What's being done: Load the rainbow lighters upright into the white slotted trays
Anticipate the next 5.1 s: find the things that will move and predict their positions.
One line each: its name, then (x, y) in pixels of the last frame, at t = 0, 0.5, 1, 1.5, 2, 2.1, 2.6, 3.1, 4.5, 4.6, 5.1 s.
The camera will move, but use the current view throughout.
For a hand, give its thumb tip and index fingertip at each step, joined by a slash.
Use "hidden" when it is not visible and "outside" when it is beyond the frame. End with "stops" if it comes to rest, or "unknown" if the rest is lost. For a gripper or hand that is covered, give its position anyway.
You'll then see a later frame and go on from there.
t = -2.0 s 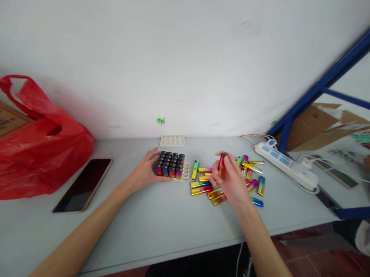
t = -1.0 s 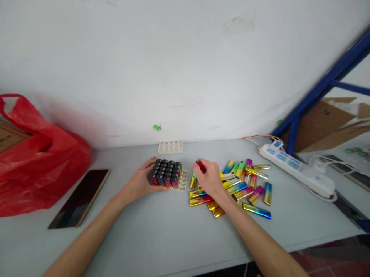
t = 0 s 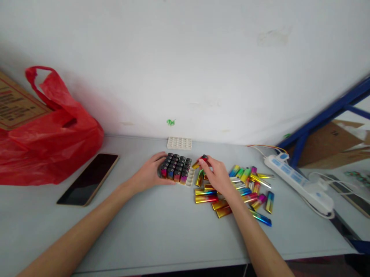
green and gold lighter: (200, 178) (200, 178) (201, 174) (212, 166) (214, 168) (214, 168) (213, 169) (203, 166) (197, 166) stops
magenta and gold lighter: hidden hidden hidden hidden hidden hidden hidden hidden (212, 177) (214, 175) (220, 160)
right hand: (199, 160)/(200, 168) (196, 171)/(198, 159) (196, 174)/(199, 164) (208, 156)/(204, 158) (203, 161)/(212, 175) (203, 162)/(211, 175) (202, 163)/(210, 176) (199, 166)/(197, 169) (215, 177)/(216, 176) (215, 177)/(215, 176) (219, 154)/(216, 157)

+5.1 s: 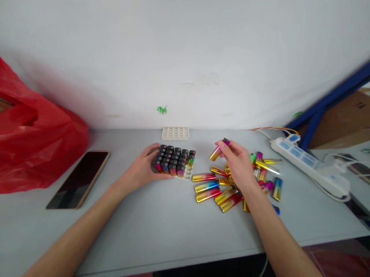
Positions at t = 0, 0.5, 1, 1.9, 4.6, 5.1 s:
magenta and gold lighter: (219, 149) (214, 158) (212, 160) (197, 162) (191, 159) (191, 159)
red and gold lighter: (204, 177) (204, 177) (204, 177) (204, 177) (211, 158) (206, 160)
right hand: (218, 142)/(215, 146) (201, 151)/(212, 166) (200, 154)/(212, 169) (194, 162)/(195, 164) (207, 151)/(207, 154) (204, 154)/(203, 156)

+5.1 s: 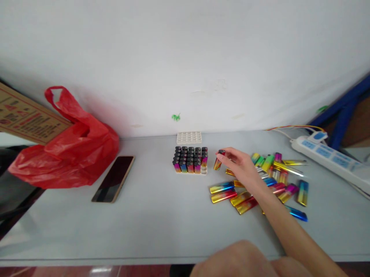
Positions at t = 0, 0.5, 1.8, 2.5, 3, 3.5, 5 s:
red and gold lighter: (219, 160) (230, 154) (217, 157) (206, 164) stops
silver and gold lighter: hidden hidden hidden hidden hidden (251, 168) (225, 161)
right hand: (216, 154)/(216, 156) (218, 151)/(225, 164) (215, 157)/(219, 167) (203, 167)/(205, 168) (227, 152)/(232, 162) (251, 168)/(252, 167) (217, 160)/(226, 171)

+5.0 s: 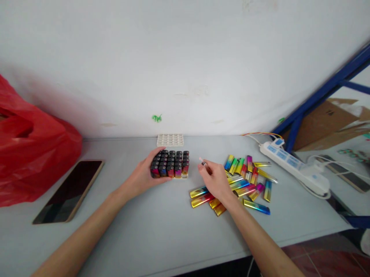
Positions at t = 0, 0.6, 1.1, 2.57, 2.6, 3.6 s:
white slotted tray of lighters: (171, 167) (171, 167) (171, 167) (171, 166) (170, 166) (180, 145)
spare white slotted tray: (171, 140) (171, 140) (171, 140) (170, 140) (171, 140) (179, 173)
silver and gold lighter: (205, 165) (205, 166) (197, 172) (186, 172) (185, 172) (191, 150)
left hand: (171, 176)/(165, 148) (171, 176)/(164, 148) (171, 176)/(165, 148) (170, 177)/(164, 148) (170, 177)/(164, 148) (180, 156)/(172, 132)
right hand: (198, 165)/(206, 176) (197, 165)/(206, 176) (193, 166)/(200, 176) (179, 150)/(176, 147) (179, 149)/(177, 147) (188, 182)/(188, 183)

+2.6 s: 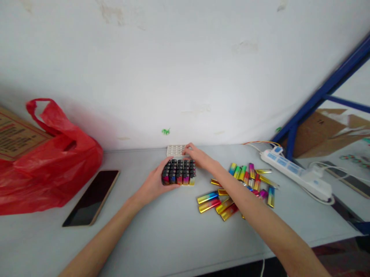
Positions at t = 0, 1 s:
white slotted tray of lighters: (179, 174) (186, 155)
spare white slotted tray: (178, 150) (187, 180)
silver and gold lighter: (192, 179) (197, 159)
left hand: (179, 184)/(173, 157) (187, 164)/(179, 143)
right hand: (185, 158)/(183, 157) (195, 188)/(195, 190)

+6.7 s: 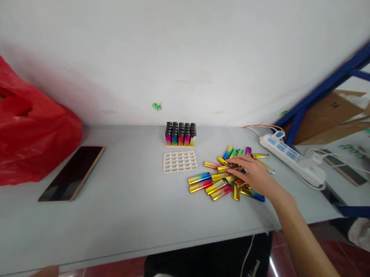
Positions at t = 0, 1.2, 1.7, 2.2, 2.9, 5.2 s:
spare white slotted tray: (180, 161) (180, 161) (180, 161) (180, 161) (182, 163) (186, 166)
silver and gold lighter: (227, 168) (198, 147) (194, 146) (197, 149) (204, 152) (173, 154)
right hand: (229, 168)/(226, 164) (190, 138)/(191, 144) (191, 140)/(190, 146) (188, 142)/(200, 158) (191, 146)/(200, 158) unknown

